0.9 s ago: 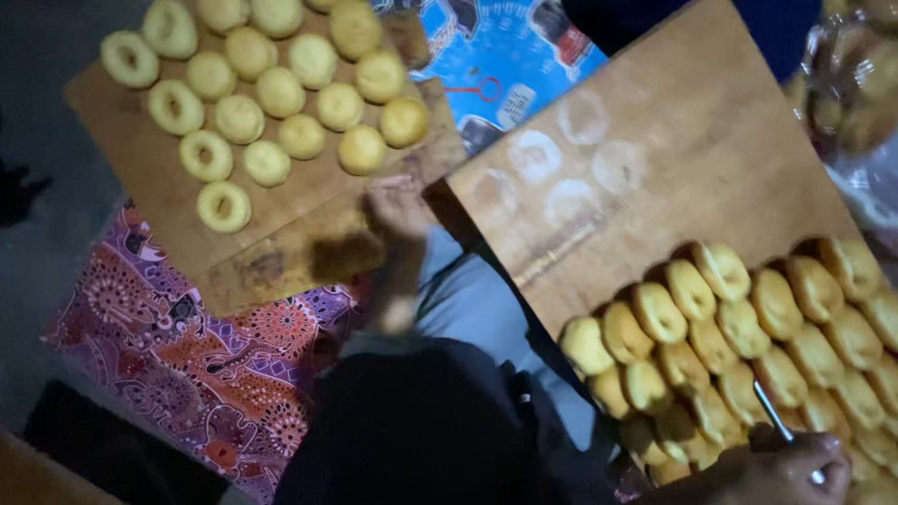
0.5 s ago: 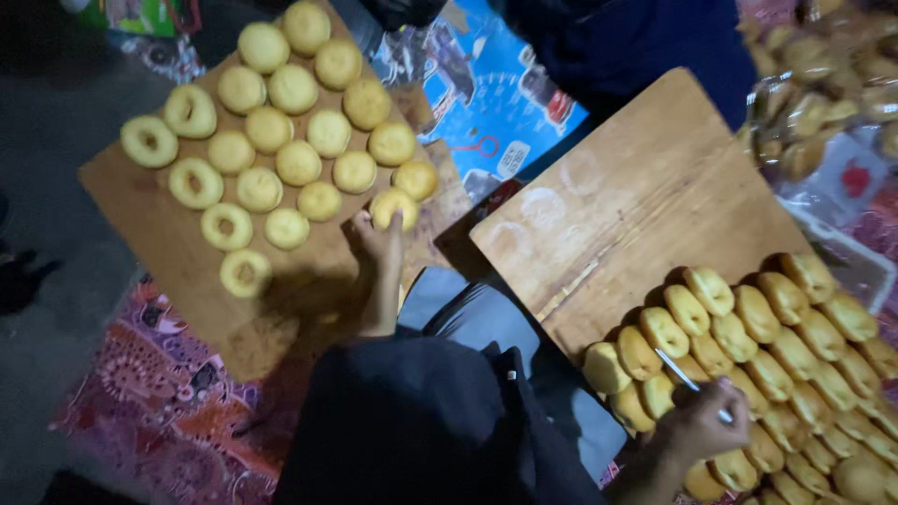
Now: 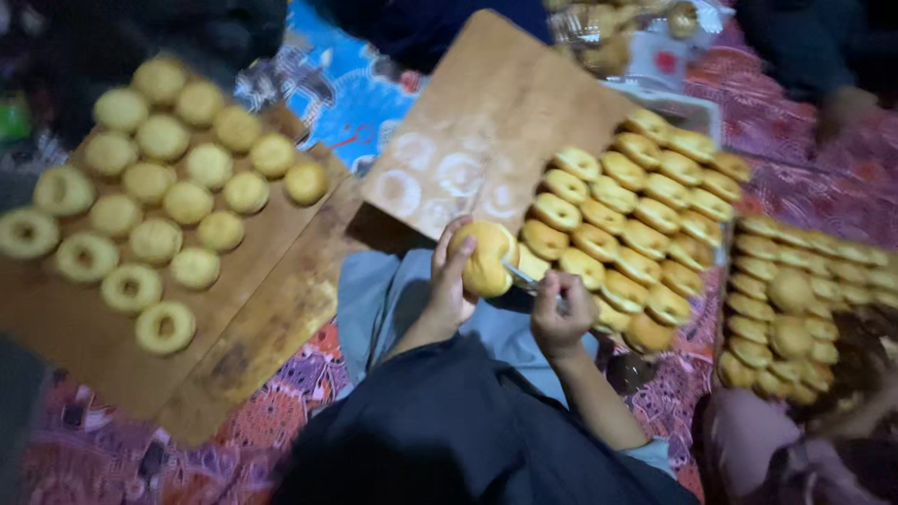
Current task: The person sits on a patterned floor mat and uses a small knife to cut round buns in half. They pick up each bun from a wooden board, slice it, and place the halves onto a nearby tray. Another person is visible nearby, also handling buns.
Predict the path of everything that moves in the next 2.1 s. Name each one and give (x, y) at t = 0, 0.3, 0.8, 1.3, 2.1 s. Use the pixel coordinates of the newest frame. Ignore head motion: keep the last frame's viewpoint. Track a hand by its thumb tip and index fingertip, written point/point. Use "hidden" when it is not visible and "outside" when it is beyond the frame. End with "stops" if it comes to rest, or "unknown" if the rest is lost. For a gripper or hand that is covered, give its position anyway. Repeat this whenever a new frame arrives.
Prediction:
small metal knife: (528, 281) (577, 332) (597, 306) (669, 236) (753, 280)
round golden bun: (485, 258) (543, 314) (566, 313) (611, 185) (631, 149)
left hand: (471, 245)/(471, 225) (548, 289)/(548, 272) (569, 281)/(571, 270) (603, 213)/(617, 175) (339, 197)/(335, 199)
right hand: (547, 270)/(546, 281) (585, 302)/(582, 313) (581, 288)/(583, 303) (693, 231)/(686, 236) (728, 240)/(716, 251)

